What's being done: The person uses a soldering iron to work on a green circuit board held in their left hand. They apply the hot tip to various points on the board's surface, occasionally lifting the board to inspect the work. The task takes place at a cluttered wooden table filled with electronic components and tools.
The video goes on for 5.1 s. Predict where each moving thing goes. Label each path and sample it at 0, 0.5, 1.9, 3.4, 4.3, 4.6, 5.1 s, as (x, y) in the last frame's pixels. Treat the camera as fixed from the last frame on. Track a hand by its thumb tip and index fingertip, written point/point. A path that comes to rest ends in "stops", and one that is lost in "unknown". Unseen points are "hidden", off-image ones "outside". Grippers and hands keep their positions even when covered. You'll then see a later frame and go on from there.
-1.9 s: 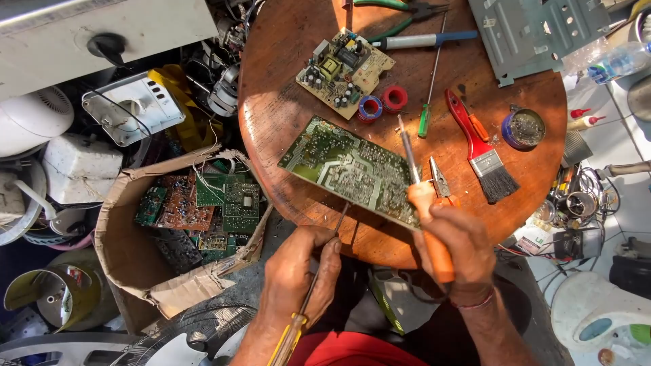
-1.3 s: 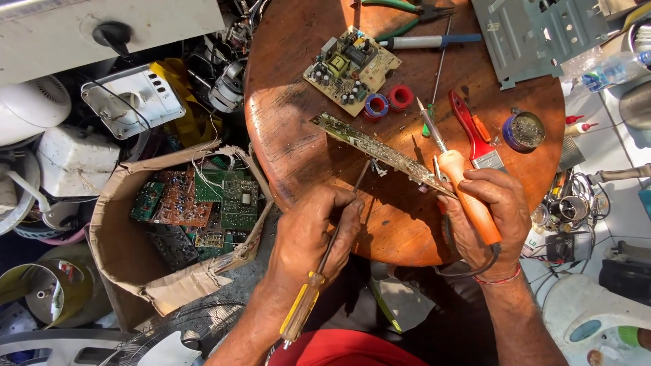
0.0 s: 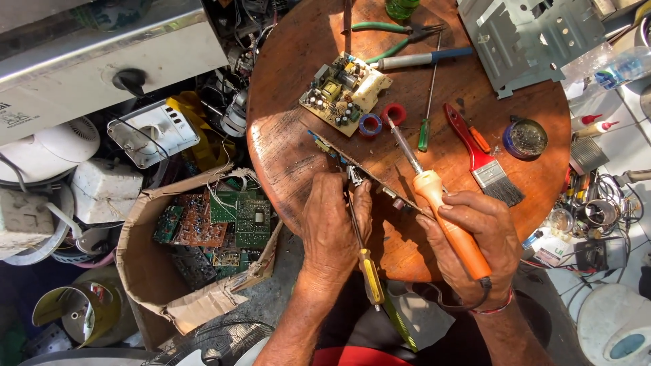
green circuit board: (366, 173) (375, 179) (370, 176) (379, 161) (370, 178) (367, 179) (373, 188)
orange soldering iron: (434, 196) (444, 200) (441, 197) (450, 175) (433, 272) (426, 269) (427, 277)
yellow-handled screwdriver: (362, 249) (270, 272) (271, 206) (338, 201) (314, 278) (311, 281) (345, 305)
small silver metal component: (355, 176) (369, 189) hidden hidden hidden hidden hidden
left hand: (365, 185)/(350, 186) (329, 226)/(323, 215) (335, 197)/(331, 203) (366, 171)/(344, 190) (350, 232)/(350, 225) (350, 240)/(347, 228) (370, 252)/(369, 240)
right hand: (426, 223)/(446, 211) (441, 225)/(458, 212) (441, 225)/(453, 210) (441, 194)/(460, 184) (441, 304)/(452, 285) (435, 301)/(444, 282) (439, 311)/(444, 294)

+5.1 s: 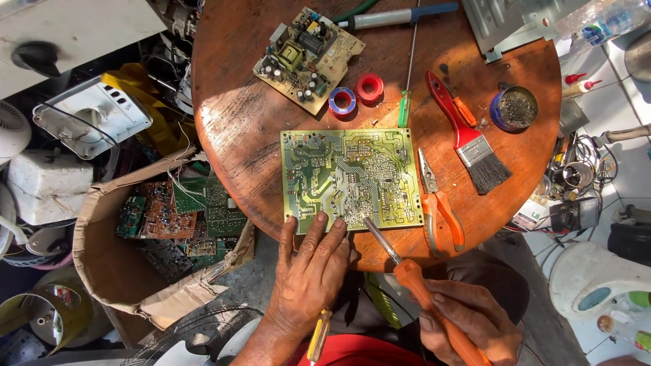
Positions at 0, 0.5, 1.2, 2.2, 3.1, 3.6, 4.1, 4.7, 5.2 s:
green circuit board: (351, 180) (352, 182) (351, 182) (334, 192) stops
orange soldering iron: (413, 279) (419, 282) (412, 277) (413, 265) (413, 259) (416, 255) (416, 252) (418, 252) (418, 238)
yellow-handled screwdriver: (324, 315) (328, 316) (326, 315) (262, 317) stops
left hand: (350, 253)/(348, 240) (356, 253)/(350, 243) (354, 253)/(351, 241) (313, 264)/(310, 254) stops
right hand: (426, 315)/(432, 297) (431, 314)/(443, 298) (425, 313)/(437, 292) (437, 291)/(439, 271) (438, 276)/(439, 261) (442, 271)/(441, 258) (445, 266)/(442, 252) (448, 266)/(445, 252) (449, 248)/(441, 235)

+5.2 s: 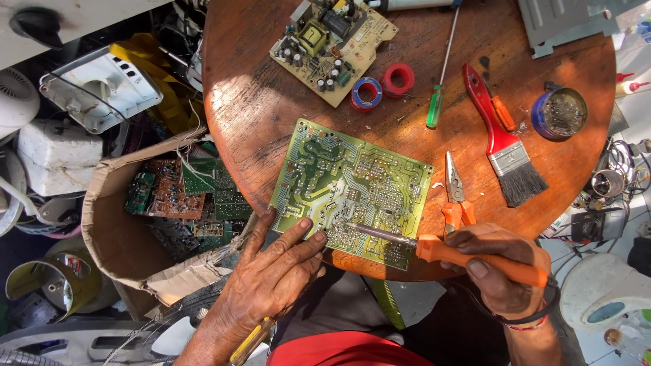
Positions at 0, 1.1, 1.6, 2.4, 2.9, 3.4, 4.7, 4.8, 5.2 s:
orange soldering iron: (437, 250) (408, 296) (422, 293) (424, 281) (426, 273) (430, 262) (445, 257) (441, 256) (434, 251)
right hand: (472, 265)/(464, 249) (413, 337)/(420, 326) (431, 329)/(439, 321) (440, 315)/(443, 301) (449, 299)/(449, 284) (459, 282)/(459, 265) (478, 275)/(476, 259) (473, 275)/(473, 263) (465, 266)/(459, 254)

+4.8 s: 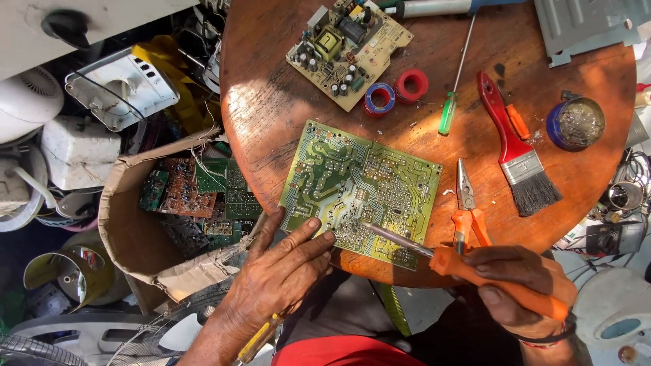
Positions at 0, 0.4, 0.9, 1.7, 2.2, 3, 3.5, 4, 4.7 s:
orange soldering iron: (450, 263) (443, 258) (442, 258) (442, 257) (444, 256) (537, 313) (605, 329) (526, 330) (538, 351)
yellow-handled screwdriver: (277, 319) (273, 318) (273, 317) (272, 316) (269, 311) (401, 339) (471, 179) (444, 186) (444, 186)
small silver metal component: hidden hidden hidden hidden hidden (348, 235) (348, 235) (348, 235) (395, 242)
left hand: (326, 264)/(331, 255) (322, 264)/(330, 255) (324, 265)/(332, 256) (322, 264)/(331, 257) (331, 264)/(332, 249) (429, 298)/(452, 286) (438, 182)/(469, 188) (361, 259)/(315, 225) (410, 270)/(386, 250)
right hand: (482, 284)/(482, 272) (474, 275)/(469, 262) (475, 277)/(469, 262) (474, 276)/(469, 259) (474, 273)/(469, 257) (505, 356)/(533, 345) (561, 358)/(598, 354) (489, 362)/(516, 364) outside

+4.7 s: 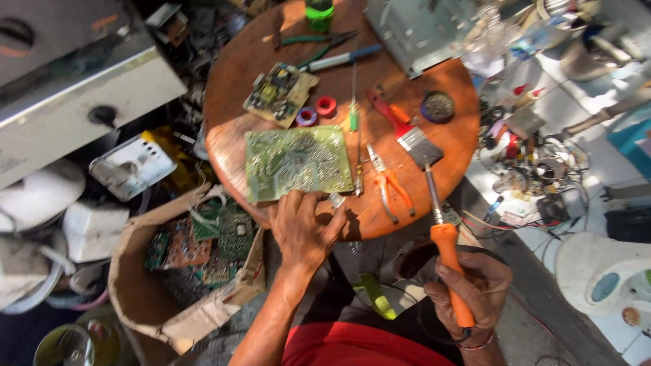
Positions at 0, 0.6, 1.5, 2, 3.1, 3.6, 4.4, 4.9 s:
green circuit board: (298, 163) (301, 161) (298, 168) (314, 173) (317, 211) (305, 210) (311, 203) (328, 204)
orange soldering iron: (446, 242) (449, 242) (449, 246) (493, 233) (395, 204) (359, 243) (381, 230) (400, 212)
small silver metal component: (337, 200) (395, 134) stops
left hand: (341, 204)/(325, 198) (280, 206)/(279, 180) (255, 169)/(258, 167) (261, 188)/(264, 189) (301, 247)/(285, 242) (297, 228)/(300, 232) (271, 233)/(299, 221) (290, 221)/(318, 220)
right hand: (431, 281)/(444, 265) (437, 276)/(449, 261) (439, 274)/(457, 262) (509, 272)/(528, 249) (382, 241)/(395, 229) (346, 269)/(350, 264) (369, 260)/(376, 246) (395, 244)/(394, 231)

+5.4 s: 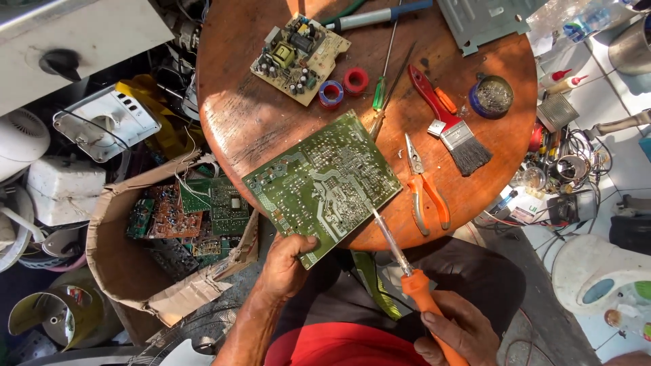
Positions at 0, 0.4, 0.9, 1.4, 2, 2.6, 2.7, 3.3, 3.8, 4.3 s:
orange soldering iron: (418, 288) (411, 292) (403, 296) (399, 299) (405, 295) (403, 295) (403, 295) (400, 293) stops
left hand: (314, 250)/(314, 244) (300, 255)/(306, 246) (300, 254)/(302, 252) (308, 255)/(304, 251) (307, 247)/(308, 239) (310, 249)/(308, 239) (311, 250)/(308, 239) (312, 250)/(308, 239) (316, 251)/(307, 240) (310, 251)/(308, 242)
right hand: (422, 331)/(427, 308) (415, 323)/(424, 305) (411, 324)/(416, 303) (411, 327)/(414, 309) (413, 323)/(421, 303) (413, 323)/(420, 304) stops

